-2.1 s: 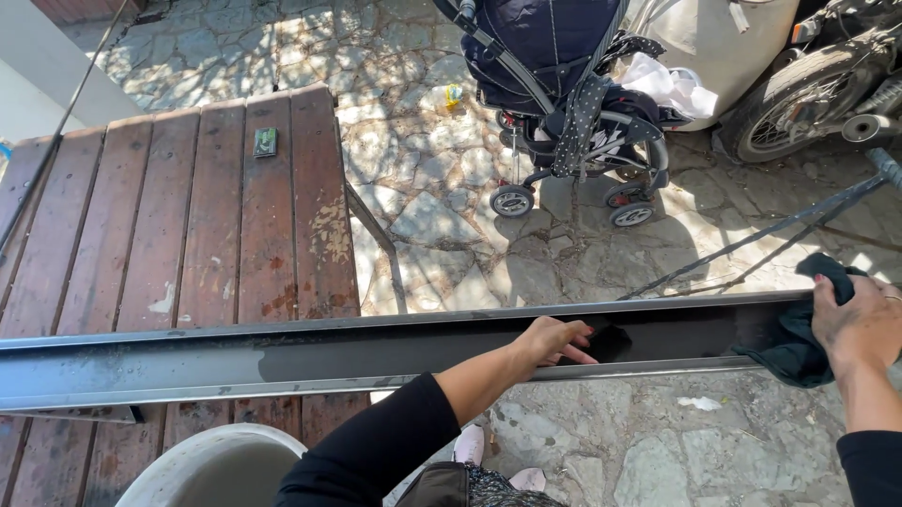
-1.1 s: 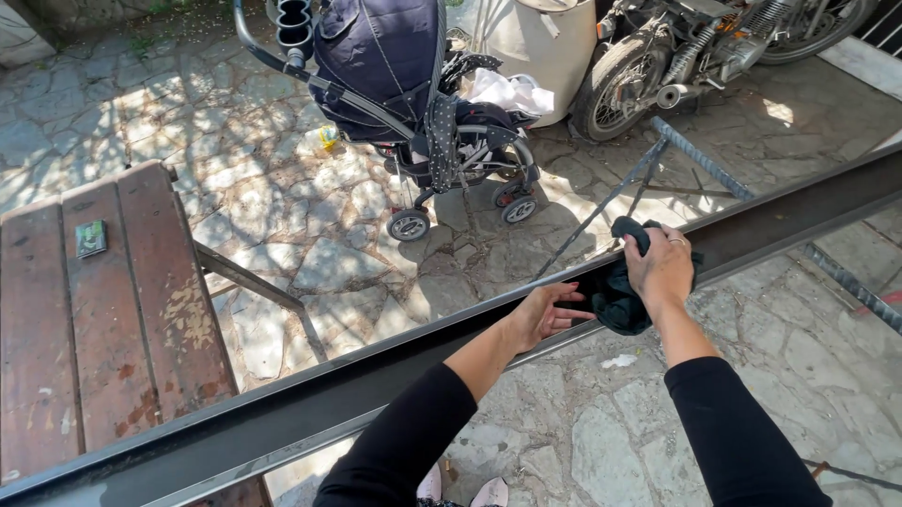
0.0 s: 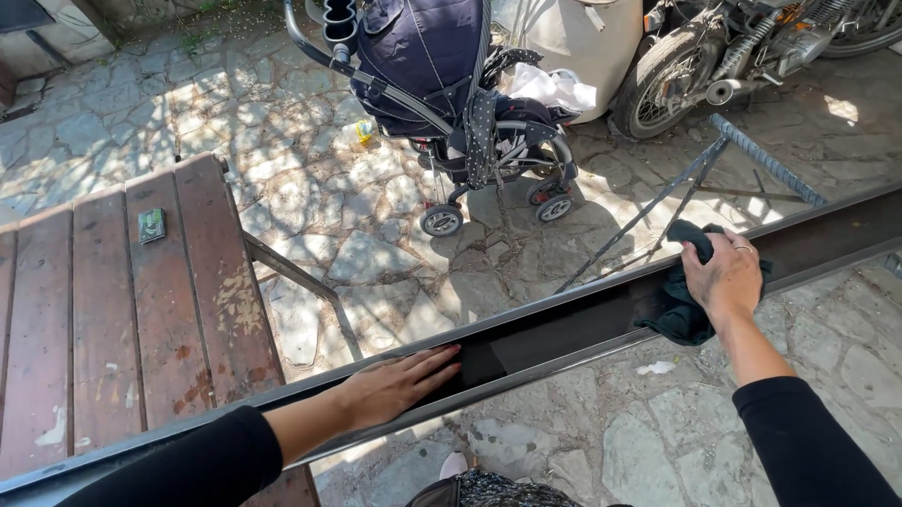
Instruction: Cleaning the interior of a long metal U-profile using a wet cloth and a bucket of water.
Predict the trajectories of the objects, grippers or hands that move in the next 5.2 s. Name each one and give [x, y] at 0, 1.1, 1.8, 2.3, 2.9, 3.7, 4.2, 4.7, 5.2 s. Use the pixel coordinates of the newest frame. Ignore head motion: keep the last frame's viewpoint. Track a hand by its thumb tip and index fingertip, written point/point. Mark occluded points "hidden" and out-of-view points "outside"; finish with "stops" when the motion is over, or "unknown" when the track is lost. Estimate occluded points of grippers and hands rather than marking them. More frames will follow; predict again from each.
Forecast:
small black scouring pad: [454, 366] [605, 317] hidden hidden hidden [554, 332] [525, 346] [539, 334] [566, 334]
left hand: [410, 385]/[456, 364] [584, 358]/[600, 319] [636, 333]/[659, 299] [621, 329]/[642, 300] [607, 332]/[630, 297] [540, 358]/[560, 322] [514, 378]/[530, 337] [520, 371]/[539, 333] [540, 360]/[572, 344]

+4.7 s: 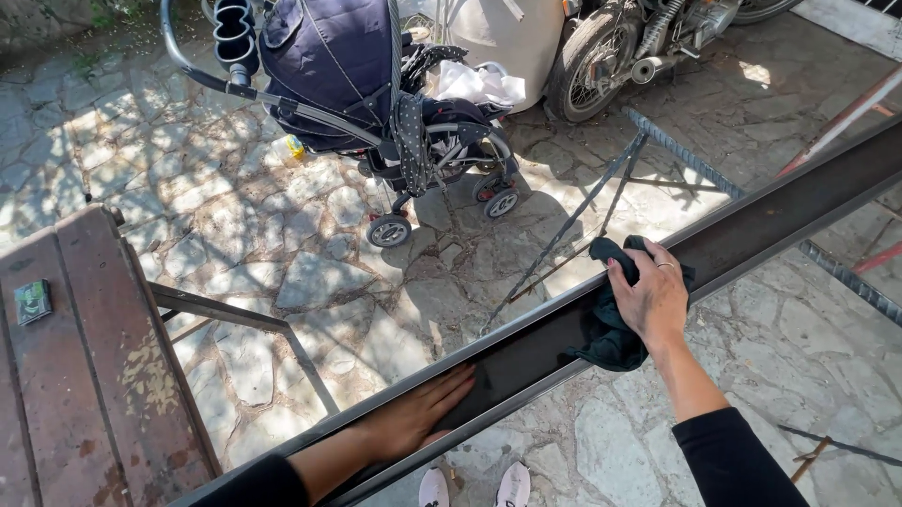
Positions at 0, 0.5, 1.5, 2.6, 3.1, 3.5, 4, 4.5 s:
small black scouring pad: [472, 383] [501, 378] [521, 364] [437, 405] [462, 389] [398, 420] hidden hidden
left hand: [455, 430]/[473, 380] [476, 411]/[508, 387] [488, 391]/[530, 368] [402, 443]/[437, 412] [423, 429]/[456, 400] [380, 464]/[403, 421] [560, 345]/[589, 318] [548, 351]/[578, 320]

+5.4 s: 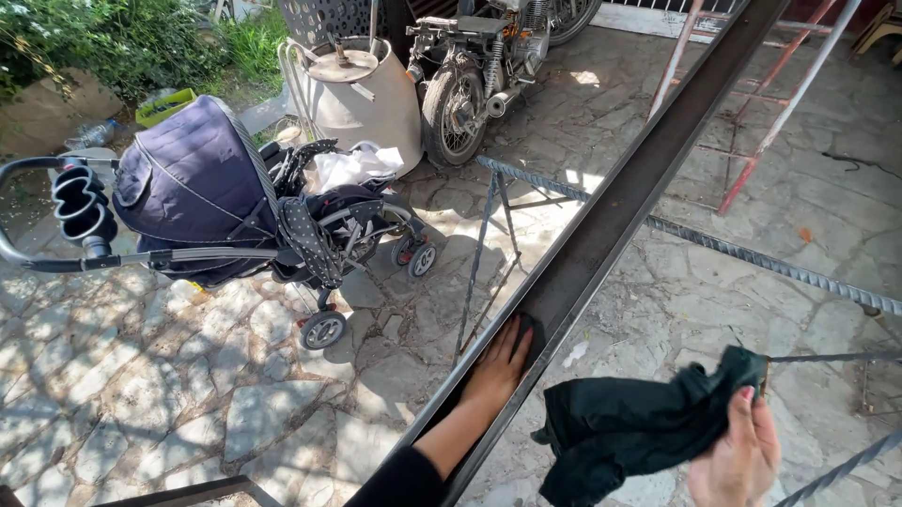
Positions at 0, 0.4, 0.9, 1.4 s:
dark green cloth: [645, 422] [726, 452] [672, 457] [681, 496]
small black scouring pad: [530, 332] [560, 304] [403, 493] [532, 331]
left hand: [521, 367]/[529, 330] [542, 341]/[557, 304] outside/[412, 486] [483, 378]/[534, 337]
right hand: [742, 391]/[738, 382] [771, 434]/[756, 443] [750, 412]/[740, 408] [751, 466]/[738, 464]

